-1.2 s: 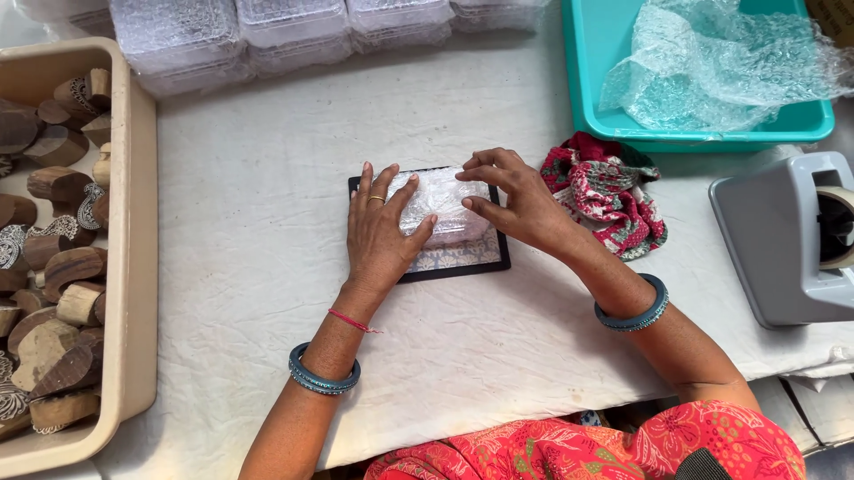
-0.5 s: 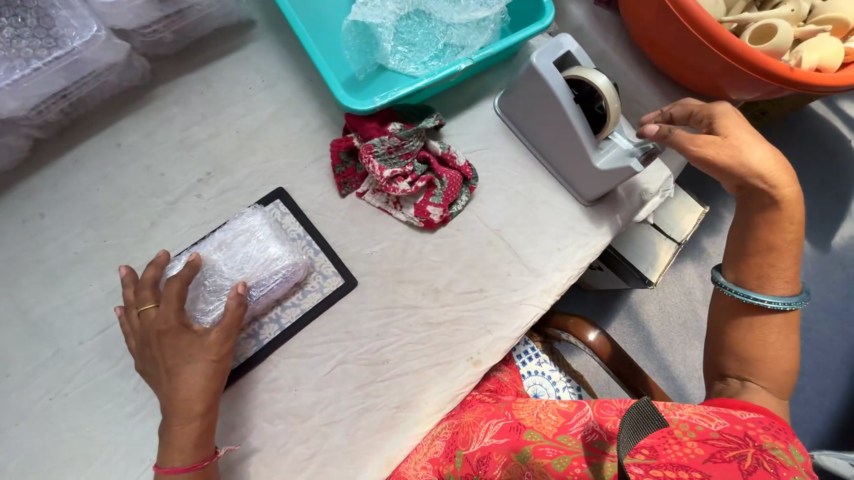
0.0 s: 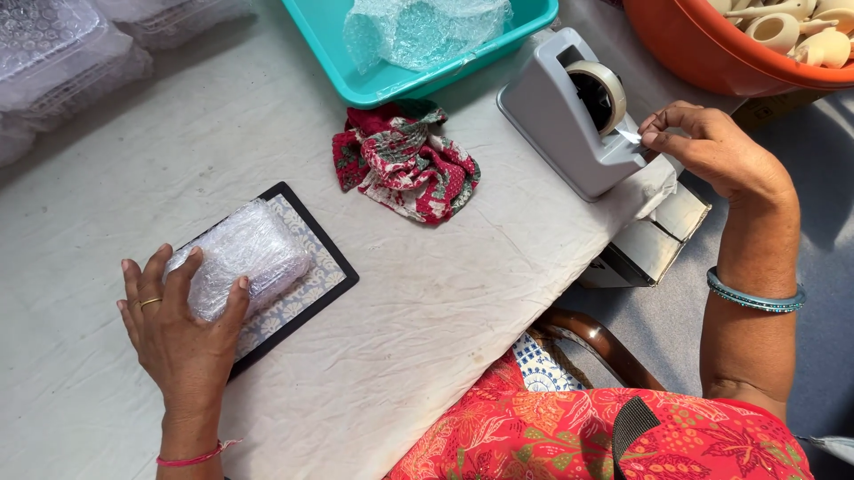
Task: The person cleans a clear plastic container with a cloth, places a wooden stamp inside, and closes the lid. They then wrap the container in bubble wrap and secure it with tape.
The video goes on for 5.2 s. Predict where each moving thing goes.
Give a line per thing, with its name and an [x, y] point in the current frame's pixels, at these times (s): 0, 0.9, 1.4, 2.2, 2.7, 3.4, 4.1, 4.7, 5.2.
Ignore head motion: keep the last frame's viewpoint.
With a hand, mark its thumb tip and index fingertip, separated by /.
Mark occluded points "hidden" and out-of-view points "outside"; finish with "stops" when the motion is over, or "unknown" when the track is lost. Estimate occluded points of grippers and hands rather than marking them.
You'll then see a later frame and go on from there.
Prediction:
strip of clear tape: [631, 136] [657, 163] [494, 193] [180, 252] [188, 249] hidden hidden hidden hidden
strip of clear tape: hidden hidden hidden hidden hidden hidden [625, 116] [664, 117] [655, 145]
left hand: [250, 283]/[203, 260] [248, 284]/[200, 262] [231, 280]/[181, 258] [235, 280]/[181, 255] [235, 276]/[172, 253] [233, 276]/[171, 249] [243, 274]/[178, 249] stops
right hand: [648, 136]/[642, 133] [654, 165]/[648, 169] [504, 157]/[509, 154] [182, 256]/[208, 236] [197, 251]/[211, 228] [307, 205]/[303, 165] [642, 116]/[638, 116] [680, 118]/[678, 127] [657, 149]/[655, 156]

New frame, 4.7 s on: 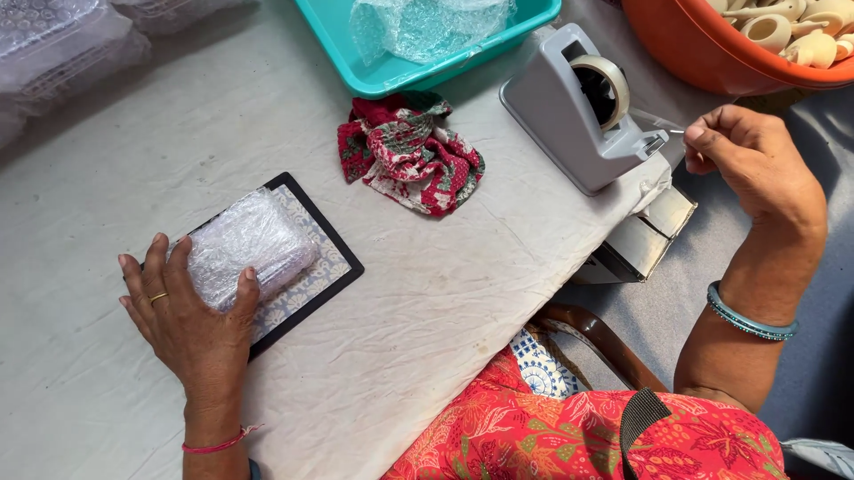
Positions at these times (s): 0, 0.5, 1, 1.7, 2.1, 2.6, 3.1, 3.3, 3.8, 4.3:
bubble-wrapped plastic container: [247, 249] [247, 249] [247, 249] [247, 249] [247, 249] [232, 248] [186, 229] [211, 261] [207, 266] [220, 265]
strip of clear tape: [673, 131] [661, 157] [497, 198] [208, 271] [216, 267] hidden hidden hidden hidden hidden
left hand: [256, 272]/[191, 245] [257, 273]/[191, 246] [247, 268]/[176, 238] [246, 269]/[173, 238] [248, 266]/[176, 236] [167, 281]/[114, 246] [51, 297]/[68, 261] [75, 327]/[112, 291] [132, 272]/[114, 245] [121, 282]/[104, 248]
right hand: [688, 132]/[685, 140] [663, 161]/[660, 168] unknown

